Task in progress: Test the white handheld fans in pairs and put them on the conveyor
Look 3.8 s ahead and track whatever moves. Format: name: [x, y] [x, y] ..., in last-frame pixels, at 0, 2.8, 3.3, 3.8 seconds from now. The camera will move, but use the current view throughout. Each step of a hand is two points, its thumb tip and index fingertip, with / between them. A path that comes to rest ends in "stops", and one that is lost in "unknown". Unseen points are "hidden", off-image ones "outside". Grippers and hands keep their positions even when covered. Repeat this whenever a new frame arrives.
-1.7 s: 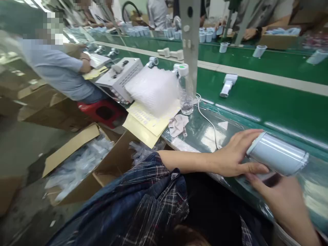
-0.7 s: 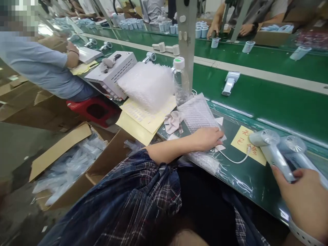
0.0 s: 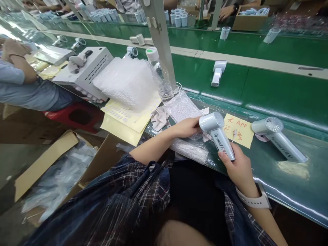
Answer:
white handheld fan: [277, 136] [248, 134] [225, 137] [230, 137]
bubble wrap bag: hidden [212, 113] [195, 108] [203, 99]
left hand: [201, 130]/[207, 125] [224, 133]/[224, 133] [214, 121]/[228, 116] [220, 117]/[233, 107]
right hand: [220, 149]/[222, 146] [245, 151]/[245, 148] [227, 147]/[233, 140] [229, 145]/[234, 142]

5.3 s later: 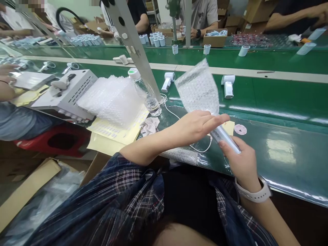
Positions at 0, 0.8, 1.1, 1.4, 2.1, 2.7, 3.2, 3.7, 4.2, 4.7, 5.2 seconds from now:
white handheld fan: [221, 133] [221, 167] [320, 125] outside outside outside hidden hidden hidden hidden hidden
white handheld fan: [168, 81] [168, 81] [168, 81] [168, 81] [210, 78] [245, 75] [159, 89] [156, 90] [166, 95] [171, 99] [196, 110]
white handheld fan: [228, 85] [228, 85] [228, 85] [228, 85] [228, 85] [255, 64] [181, 90] [175, 90] [185, 92] [188, 94] [206, 94]
bubble wrap bag: [199, 91] [225, 159] outside outside outside outside hidden hidden hidden hidden hidden
white charging cable: [195, 148] [195, 148] [195, 148] [195, 148] [192, 136] [197, 132] [181, 136] [176, 140] [181, 137] [185, 141] [181, 115]
left hand: [212, 125]/[227, 117] [223, 129]/[228, 110] [214, 132]/[223, 122] [200, 100]/[198, 93] unknown
right hand: [220, 140]/[220, 142] [256, 141]/[248, 145] outside outside [212, 138]/[211, 138] [216, 133]/[216, 134] [199, 134]/[198, 140] [200, 134]/[197, 142] [202, 135]/[201, 145] [206, 133]/[204, 142] [225, 128]/[226, 121]

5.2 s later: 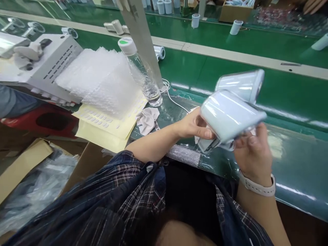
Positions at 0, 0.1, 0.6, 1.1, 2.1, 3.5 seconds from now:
white handheld fan: [228, 122] [243, 138] [279, 126] [270, 126] [261, 131] hidden
white handheld fan: [238, 92] [251, 109] [228, 103] [226, 103] [229, 104] [241, 118]
left hand: [219, 137]/[225, 125] [222, 138]/[225, 128] [231, 133]/[226, 111] [229, 130]/[225, 111] [230, 123]/[224, 109] [231, 126]/[227, 117]
right hand: [242, 136]/[241, 124] [232, 140]/[234, 127] [252, 142]/[252, 133] [244, 141]/[248, 131] [245, 141]/[244, 133] unknown

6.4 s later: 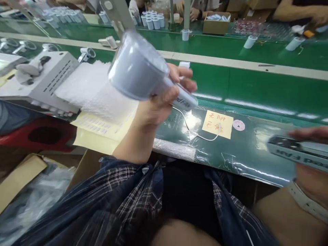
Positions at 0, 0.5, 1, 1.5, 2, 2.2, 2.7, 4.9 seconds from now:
white handheld fan: [149, 74] [165, 84] [233, 128] [203, 115] [209, 124] [205, 131] [213, 129] hidden
bubble wrap bag: hidden hidden hidden [97, 84] [101, 89] [110, 90] [178, 112] hidden
left hand: [189, 88]/[183, 80] [173, 117]/[174, 104] [234, 153]/[215, 104] [108, 99]/[94, 97] [92, 94]/[82, 102] [119, 88]/[111, 88] [189, 130]/[196, 128] [133, 81]/[133, 78]

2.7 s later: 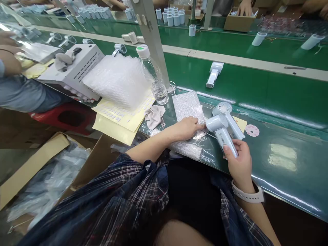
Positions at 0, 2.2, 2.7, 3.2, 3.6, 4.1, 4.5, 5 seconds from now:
white handheld fan: [228, 117] [228, 117] [228, 117] [228, 117] [235, 122] [215, 125] [209, 126] [231, 123]
bubble wrap bag: hidden hidden [118, 77] [123, 73] [189, 108] [186, 106] [182, 105] [225, 84]
left hand: [197, 130]/[204, 129] [149, 77]/[149, 74] [118, 81]/[110, 92] [129, 68]/[110, 72] [207, 124]/[214, 117] unknown

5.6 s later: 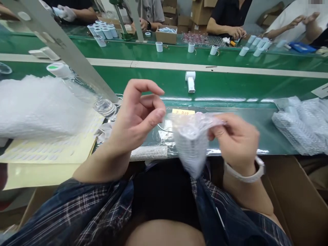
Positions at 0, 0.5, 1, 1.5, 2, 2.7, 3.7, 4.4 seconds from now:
white handheld fan: [192, 147] [274, 123] [274, 123] [274, 123] [274, 123] hidden hidden hidden
white handheld fan: [191, 81] [191, 81] [191, 81] [184, 85] [153, 101] [146, 98] [143, 98] [167, 113]
bubble wrap bag: [194, 140] [276, 125] [276, 125] [276, 125] [276, 125] hidden hidden hidden
white charging cable: [163, 128] [163, 128] [163, 128] [163, 128] [162, 131] [144, 139] [152, 139] [142, 117]

